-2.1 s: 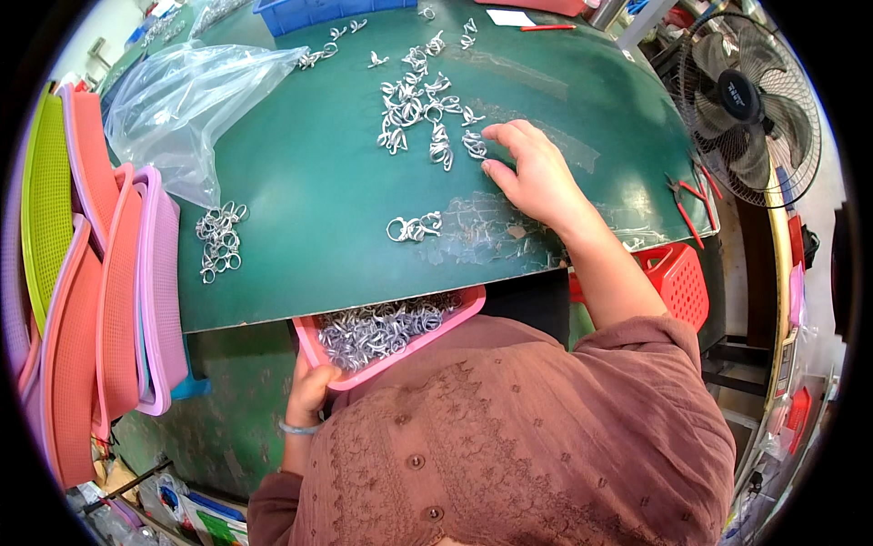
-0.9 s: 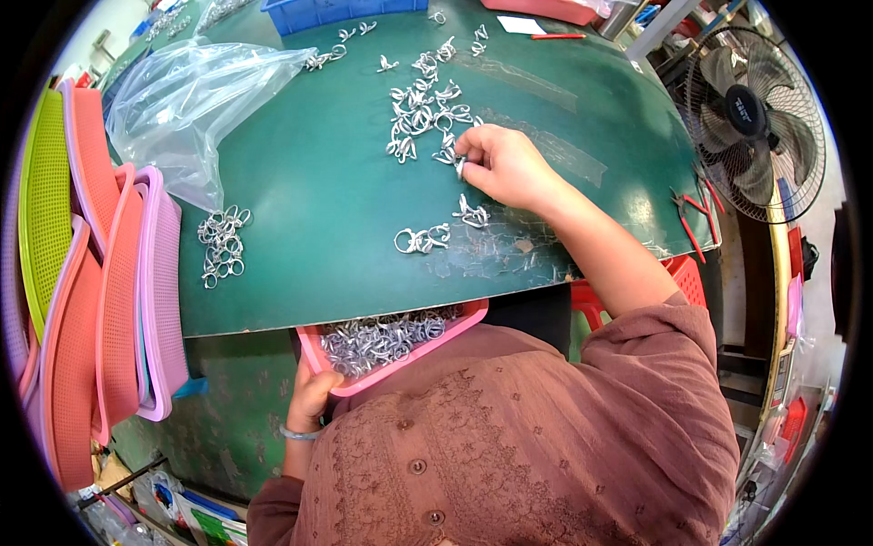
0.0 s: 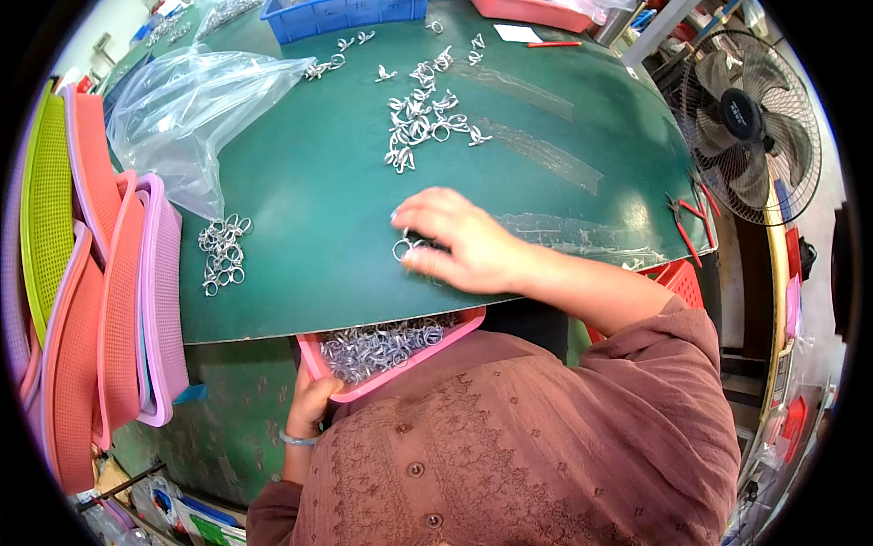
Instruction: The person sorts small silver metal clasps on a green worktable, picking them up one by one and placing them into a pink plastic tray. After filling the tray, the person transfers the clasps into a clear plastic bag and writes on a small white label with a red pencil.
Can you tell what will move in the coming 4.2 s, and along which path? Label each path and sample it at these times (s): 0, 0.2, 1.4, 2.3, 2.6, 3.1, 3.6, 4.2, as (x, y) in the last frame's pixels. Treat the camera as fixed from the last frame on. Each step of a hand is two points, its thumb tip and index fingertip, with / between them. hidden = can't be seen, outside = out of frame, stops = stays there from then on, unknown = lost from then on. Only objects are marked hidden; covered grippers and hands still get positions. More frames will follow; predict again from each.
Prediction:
pink plastic tray of metal clasps: (385, 349) (368, 357) (385, 349) stops
small bunch of silver clasps: (413, 246) (382, 307) hidden hidden hidden hidden hidden hidden
right hand: (411, 261)/(401, 225) (383, 325)/(369, 290) (439, 138)/(437, 124) (434, 143)/(431, 125) (446, 158)/(449, 143) (413, 177)/(405, 159) (402, 148)/(407, 123) (409, 149)/(403, 132)

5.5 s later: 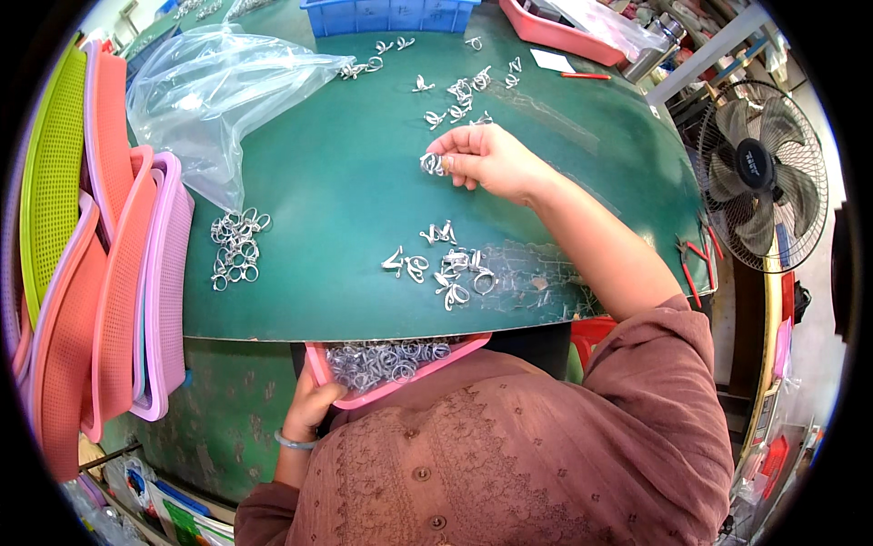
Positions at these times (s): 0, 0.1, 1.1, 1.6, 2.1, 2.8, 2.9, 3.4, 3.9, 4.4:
right hand: (440, 168)/(430, 161) (439, 179)/(427, 172) (459, 139)/(461, 129) (421, 169)/(419, 157) (452, 139)/(452, 120) (473, 119)/(448, 103) (468, 124)/(444, 108) (466, 129)/(478, 115) (463, 106)/(475, 112) (410, 109)/(412, 79)

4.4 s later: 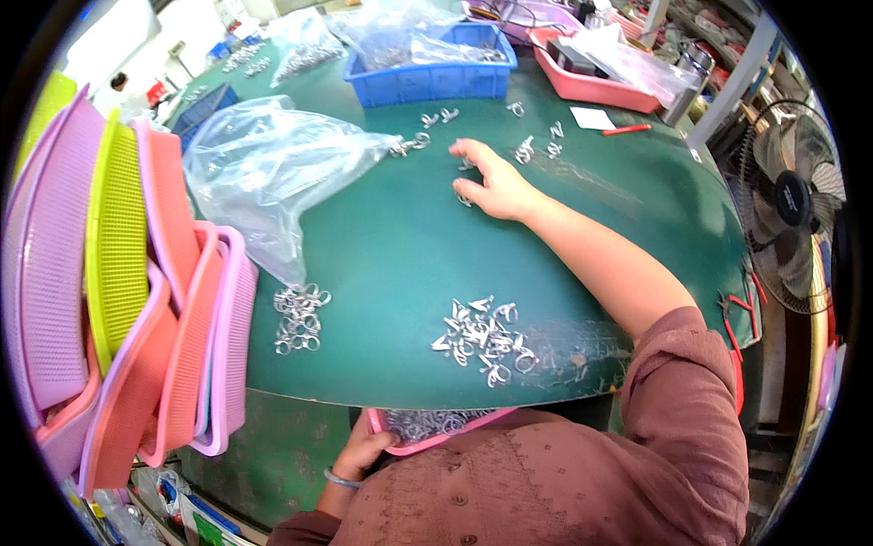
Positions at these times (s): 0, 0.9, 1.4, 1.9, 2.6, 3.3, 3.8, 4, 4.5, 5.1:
pink plastic tray of metal clasps: (431, 423) (419, 427) (414, 431) (412, 434) (414, 433) (413, 435) (411, 438) stops
left hand: (393, 441)/(387, 395) (390, 440)/(387, 401) (390, 439)/(388, 408) (389, 439)/(387, 406) (390, 438)/(392, 412) (393, 437)/(393, 409) (392, 439)/(392, 418) (392, 441)/(393, 421) stops
right hand: (456, 187)/(455, 155) (572, 145)/(557, 123) (540, 184)/(537, 168) (536, 149)/(531, 149) (535, 157)/(528, 150) (499, 116)/(502, 106) (455, 125)/(437, 110) (445, 129)/(427, 119) (437, 141)/(434, 131) (412, 153)/(408, 139)

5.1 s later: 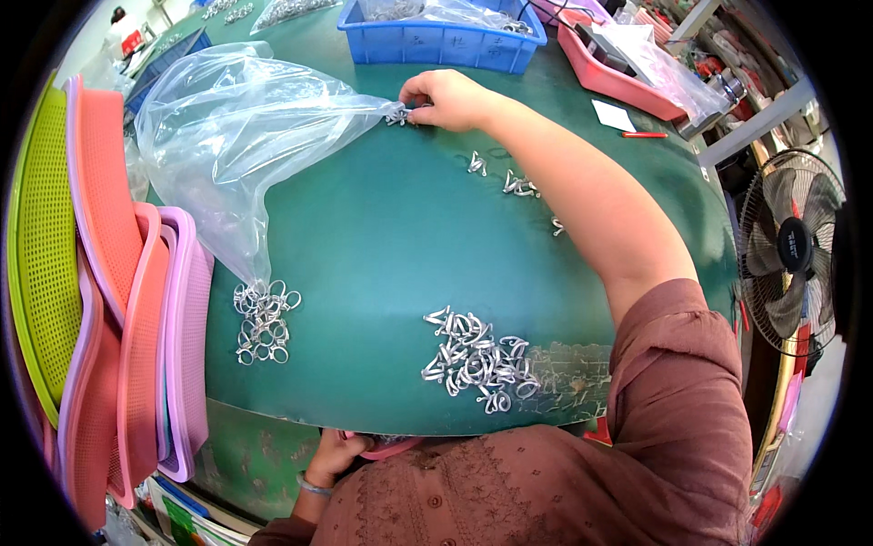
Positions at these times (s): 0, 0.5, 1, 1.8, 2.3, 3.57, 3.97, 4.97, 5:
pink plastic tray of metal clasps: (389, 445) (385, 441) (382, 443) (393, 435) (408, 426) (422, 407) (422, 406) (418, 415) (417, 416)
left hand: (366, 441)/(363, 426) (366, 440)/(365, 425) (365, 441)/(366, 427) (366, 444)/(361, 401) (365, 447)/(355, 393) (362, 443)/(353, 393) (360, 446)/(353, 395) (356, 455)/(355, 405) (356, 455)/(356, 405)
right hand: (413, 121)/(409, 105) (444, 137)/(446, 126) (396, 109)/(344, 95) (472, 135)/(440, 118) (513, 150)/(465, 125) (502, 210)/(496, 173) (435, 341)/(418, 301) (424, 470)/(407, 443) (423, 477)/(406, 453)

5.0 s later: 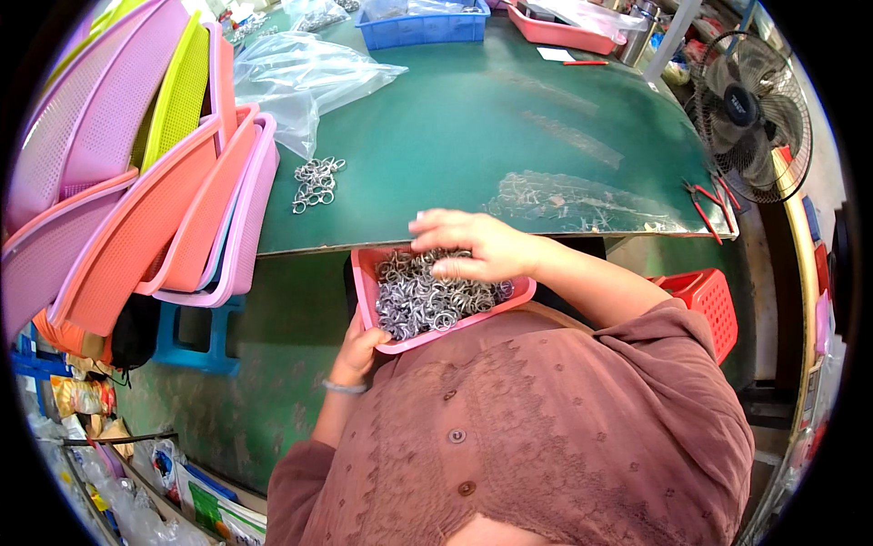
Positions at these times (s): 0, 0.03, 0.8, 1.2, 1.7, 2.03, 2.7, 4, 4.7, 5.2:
pink plastic tray of metal clasps: (439, 293) (438, 294) (395, 316) (330, 409) (454, 218) (543, 137) (534, 144) stops
left hand: (383, 337)/(383, 293) (384, 336)/(384, 293) (336, 378)/(335, 351) (279, 496)/(282, 470) (261, 297)/(288, 283) (432, 144)/(445, 141) (435, 153)/(409, 116) (497, 143)/(477, 100) unknown
right hand: (438, 274)/(422, 248) (438, 284)/(422, 261) (446, 276)/(449, 285) (384, 360)/(396, 358) (554, 171)/(534, 174) (611, 152)/(603, 153) (601, 176)/(606, 173) (613, 170)/(611, 169) unknown

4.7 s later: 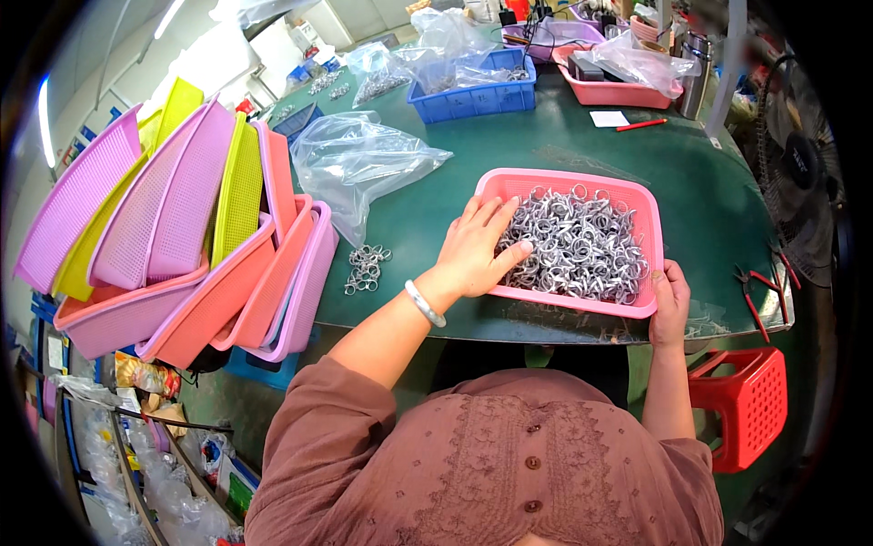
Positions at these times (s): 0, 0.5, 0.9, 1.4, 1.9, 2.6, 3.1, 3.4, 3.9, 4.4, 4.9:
pink plastic tray of metal clasps: (567, 242) (566, 242) (568, 241) (568, 239) (559, 248) (566, 238) (603, 256) (678, 247) (646, 160) (615, 157) (614, 192)
clear plastic bag: (357, 165) (357, 165) (357, 165) (357, 165) (357, 165) (395, 134) (444, 139) (468, 182) (465, 207) (482, 146) (494, 96)

